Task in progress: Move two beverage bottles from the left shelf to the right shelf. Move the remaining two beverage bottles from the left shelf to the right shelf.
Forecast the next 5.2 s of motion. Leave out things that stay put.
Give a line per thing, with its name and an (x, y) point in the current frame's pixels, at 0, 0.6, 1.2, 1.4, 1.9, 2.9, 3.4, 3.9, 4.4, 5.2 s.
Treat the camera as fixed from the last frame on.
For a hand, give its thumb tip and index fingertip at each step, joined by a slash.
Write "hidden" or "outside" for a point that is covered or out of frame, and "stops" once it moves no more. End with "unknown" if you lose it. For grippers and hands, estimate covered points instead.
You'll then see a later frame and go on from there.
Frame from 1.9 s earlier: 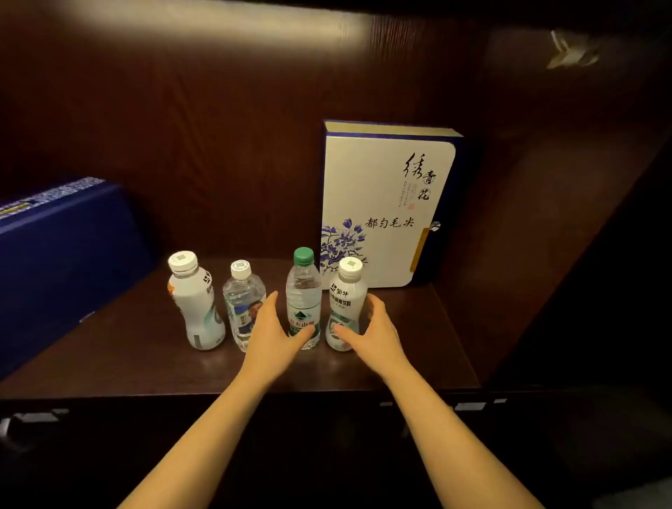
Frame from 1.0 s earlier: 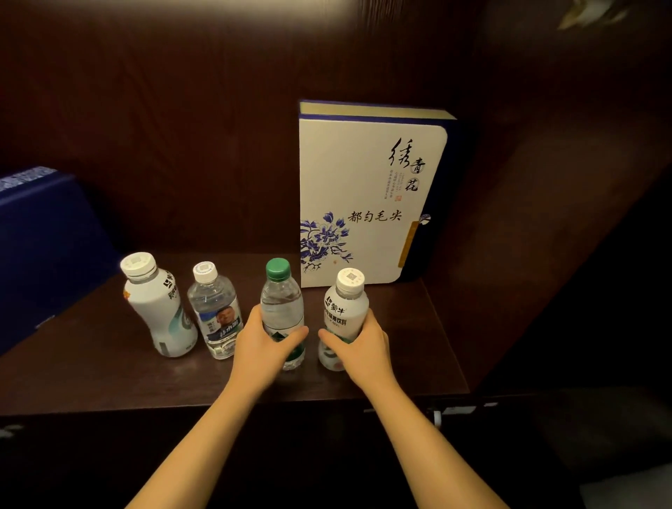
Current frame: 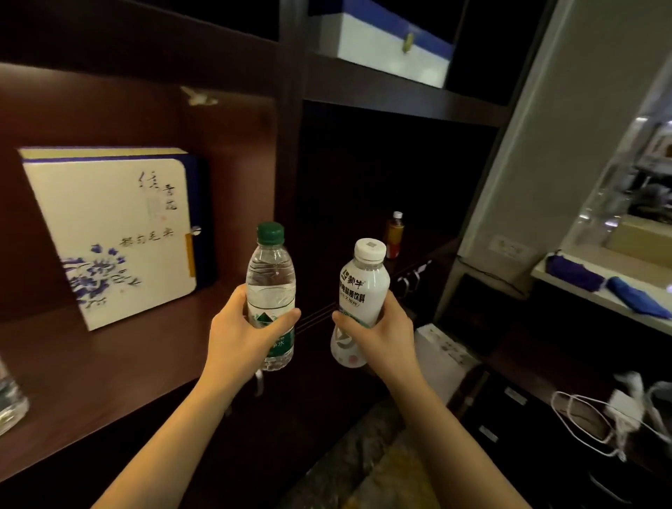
green-capped water bottle: (271, 298) (404, 274) (391, 236) (379, 229) (365, 230) (361, 243) stops
white drink bottle with teal label: (360, 301) (463, 285) (428, 249) (418, 240) (393, 236) (377, 241) stops
left hand: (296, 315)/(275, 290) (426, 288)/(402, 268) (408, 243)/(388, 231) (395, 236)/(378, 226) (379, 234)/(364, 227) (376, 245)/(354, 238) (382, 239)/(352, 229) (366, 264)/(345, 257) (289, 378)/(264, 377) outside
right hand: (335, 314)/(357, 292) (446, 294)/(459, 278) (416, 255)/(426, 244) (406, 246)/(416, 235) (385, 244)/(391, 233) (376, 250)/(374, 237) (400, 231)/(396, 222) (390, 244)/(384, 240) (310, 323)/(315, 323) (78, 336)/(81, 339)

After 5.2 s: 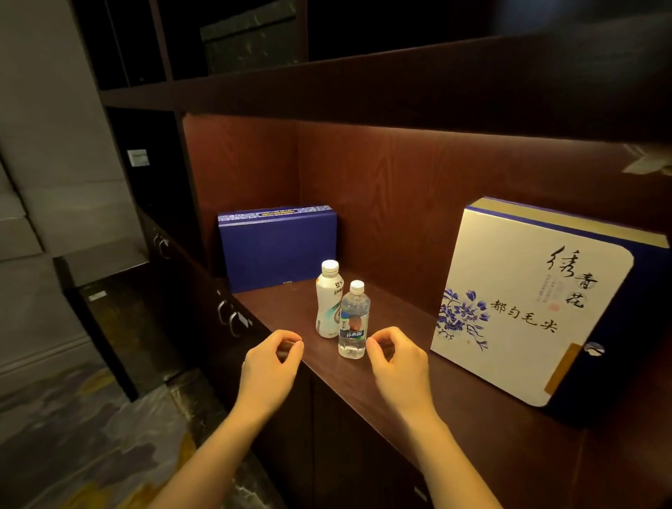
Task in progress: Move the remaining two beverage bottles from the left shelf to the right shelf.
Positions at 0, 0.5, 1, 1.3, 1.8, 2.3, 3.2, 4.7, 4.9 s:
white drink bottle with orange patch: (329, 300) (329, 300) (330, 297) (342, 303) (409, 356) outside outside outside outside
small clear white-capped water bottle: (354, 320) (354, 320) (355, 316) (383, 334) (478, 429) outside outside outside outside
left hand: (301, 344)/(304, 343) (324, 313)/(306, 292) (342, 307)/(332, 284) (353, 312)/(349, 291) (421, 380)/(425, 337) outside outside outside outside
right hand: (370, 341)/(369, 344) (344, 327)/(378, 303) (335, 318)/(360, 296) (361, 328)/(391, 314) (440, 406)/(490, 397) outside unknown

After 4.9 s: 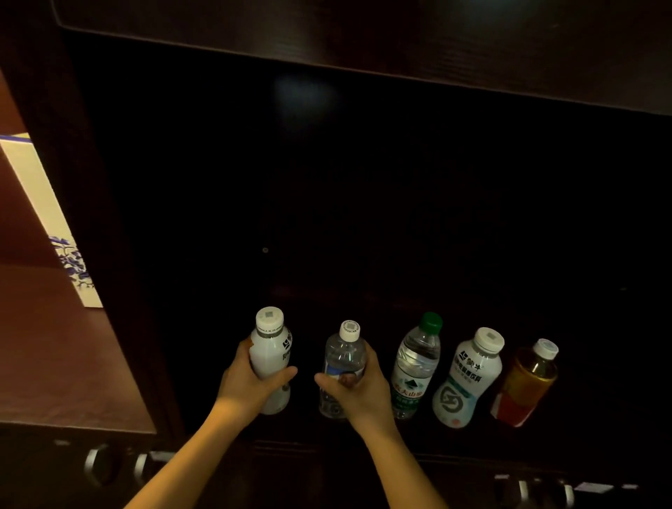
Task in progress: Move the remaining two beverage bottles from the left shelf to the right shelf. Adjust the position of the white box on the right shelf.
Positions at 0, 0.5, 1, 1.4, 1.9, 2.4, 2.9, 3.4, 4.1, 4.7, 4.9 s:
white gift box with blue flowers: (52, 226) (52, 226) (52, 226) (52, 226) (52, 226) (52, 226) (52, 226) (84, 210) (74, 219) (17, 244) outside
left hand: (296, 373)/(263, 336) (260, 350)/(236, 307) (92, 382)/(120, 350) outside outside outside (37, 254)/(33, 243) (48, 227)/(66, 223) (35, 231)/(61, 228) outside/(10, 247) outside
right hand: (314, 380)/(349, 338) (340, 359)/(379, 309) (218, 367)/(230, 341) outside outside (64, 288)/(58, 290) (146, 258)/(158, 254) (174, 233)/(210, 236) (170, 245)/(197, 253) (134, 271)/(165, 278) (120, 282)/(147, 291)

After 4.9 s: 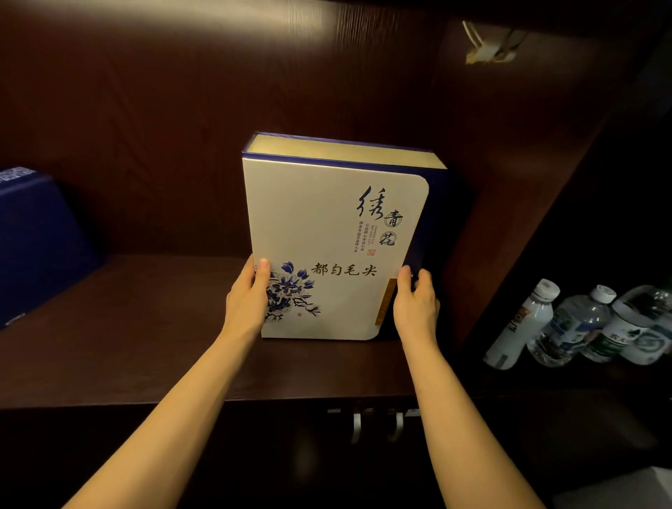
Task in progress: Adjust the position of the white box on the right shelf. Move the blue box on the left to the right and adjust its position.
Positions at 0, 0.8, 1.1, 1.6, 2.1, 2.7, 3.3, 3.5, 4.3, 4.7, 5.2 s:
white gift box with blue flowers: (333, 247) (334, 269) (335, 268) (338, 270) (169, 289) stops
blue gift box with patterned stripe: (42, 247) (42, 247) (42, 247) (42, 247) (42, 247) (42, 247) (42, 247) (42, 247) (29, 293) (46, 295) (48, 307)
left hand: (264, 258)/(270, 249) (253, 281)/(256, 267) (254, 279)/(255, 265) (246, 291)/(233, 278) (164, 343)/(160, 326) outside outside outside outside outside outside
right hand: (407, 266)/(406, 272) (413, 290)/(410, 293) (414, 287)/(410, 294) (413, 297)/(427, 288) (353, 316)/(358, 300) (98, 342)/(101, 327) outside outside outside/(18, 180) outside/(21, 181) outside/(3, 184)

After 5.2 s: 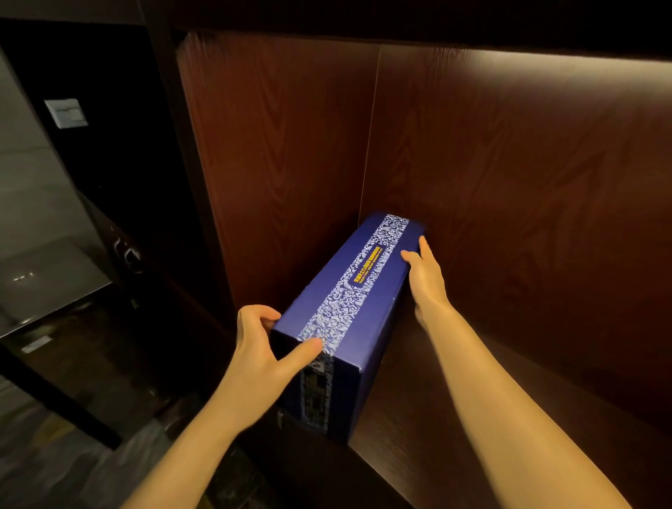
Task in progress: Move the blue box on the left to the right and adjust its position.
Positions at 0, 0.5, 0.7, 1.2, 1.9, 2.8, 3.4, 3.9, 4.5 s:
blue gift box with patterned stripe: (352, 315) (348, 315) (345, 313) (345, 309) (397, 328) (394, 324) (393, 326) (387, 324) (373, 333)
left hand: (321, 347)/(281, 319) (318, 249)/(310, 245) (350, 228)/(343, 228) (378, 231)/(374, 210) (367, 229)/(355, 211) (345, 252)/(311, 232) (343, 259)/(301, 239) (334, 275)/(294, 240) (331, 328)/(334, 293)
right hand: (405, 250)/(421, 237) (377, 303)/(399, 276) (332, 361)/(380, 300) (330, 367)/(367, 309) (451, 361)/(464, 334) (547, 317)/(510, 309) (543, 310)/(517, 312) (546, 331)/(545, 324) (498, 401)/(516, 379)

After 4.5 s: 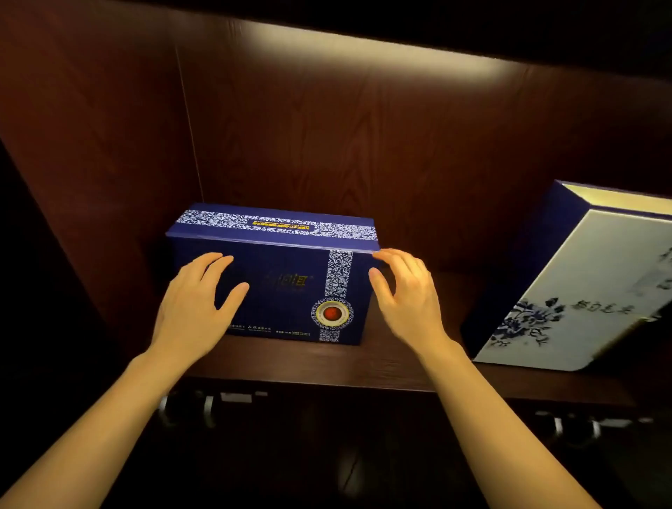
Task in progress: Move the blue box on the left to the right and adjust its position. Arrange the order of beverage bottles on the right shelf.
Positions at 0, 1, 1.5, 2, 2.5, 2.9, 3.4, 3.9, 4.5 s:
left hand: (242, 286)/(228, 259) outside outside outside outside outside outside outside outside
right hand: (373, 272)/(376, 257) outside outside outside outside outside outside outside outside

